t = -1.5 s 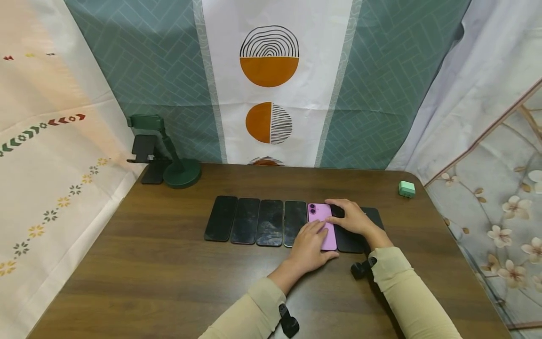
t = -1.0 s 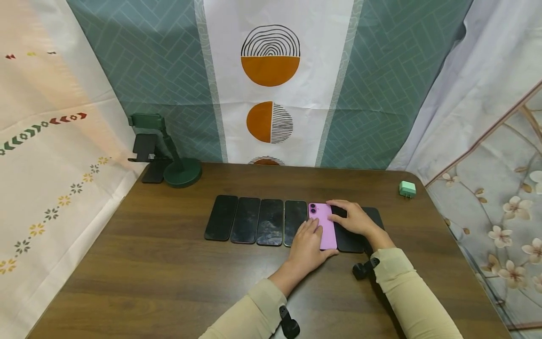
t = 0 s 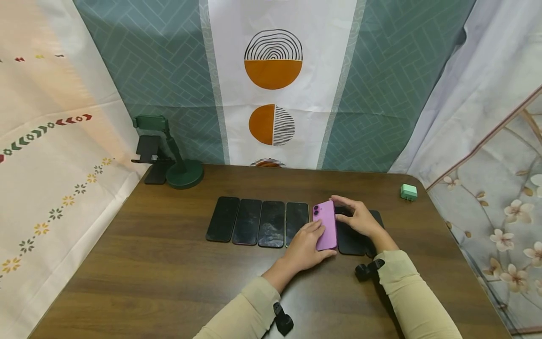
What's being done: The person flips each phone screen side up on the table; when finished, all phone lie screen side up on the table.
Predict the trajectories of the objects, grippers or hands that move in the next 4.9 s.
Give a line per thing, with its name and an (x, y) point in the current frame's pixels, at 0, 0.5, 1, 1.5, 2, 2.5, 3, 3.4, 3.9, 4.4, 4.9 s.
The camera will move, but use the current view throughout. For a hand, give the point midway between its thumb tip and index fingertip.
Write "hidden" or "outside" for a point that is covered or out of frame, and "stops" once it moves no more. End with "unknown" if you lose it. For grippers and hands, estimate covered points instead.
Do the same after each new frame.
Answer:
left hand: (329, 239) (330, 237) (328, 231) (325, 230) (321, 231) (319, 239) (318, 241) (324, 239) (340, 240) (353, 245) (355, 244)
right hand: (331, 207) (327, 207) (326, 208) (324, 210) (323, 212) (325, 214) (325, 214) (337, 210) (352, 213) (349, 215) (350, 209)

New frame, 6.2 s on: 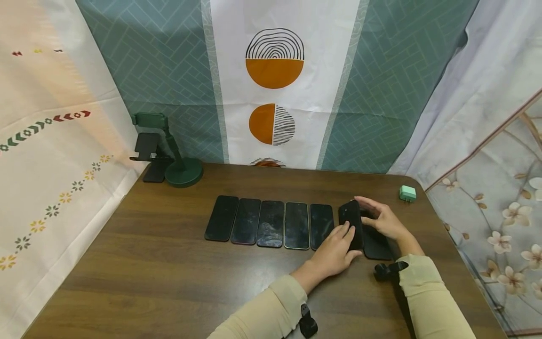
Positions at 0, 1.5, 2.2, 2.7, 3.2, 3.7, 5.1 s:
black smartphone: (375, 235) (375, 235) (375, 235) (375, 235) (375, 235) (379, 233) (373, 223)
left hand: (356, 239) (348, 237) (347, 246) (362, 248) (374, 256) (378, 253) (383, 241)
right hand: (355, 208) (348, 212) (348, 213) (361, 213) (366, 217) (381, 216) (375, 209)

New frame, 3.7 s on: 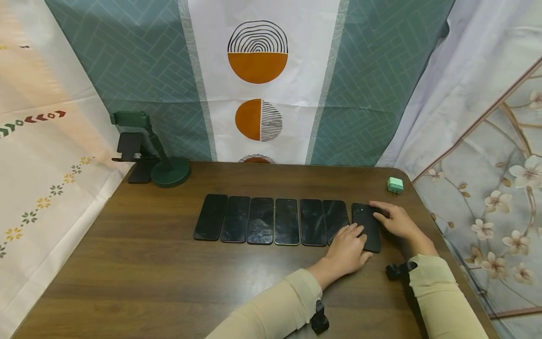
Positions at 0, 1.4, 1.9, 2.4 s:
black smartphone: (366, 227) (360, 217) (354, 217) (355, 224)
left hand: (367, 246) (371, 234) (359, 229) (357, 233)
right hand: (370, 209) (363, 203) (355, 206) (355, 208)

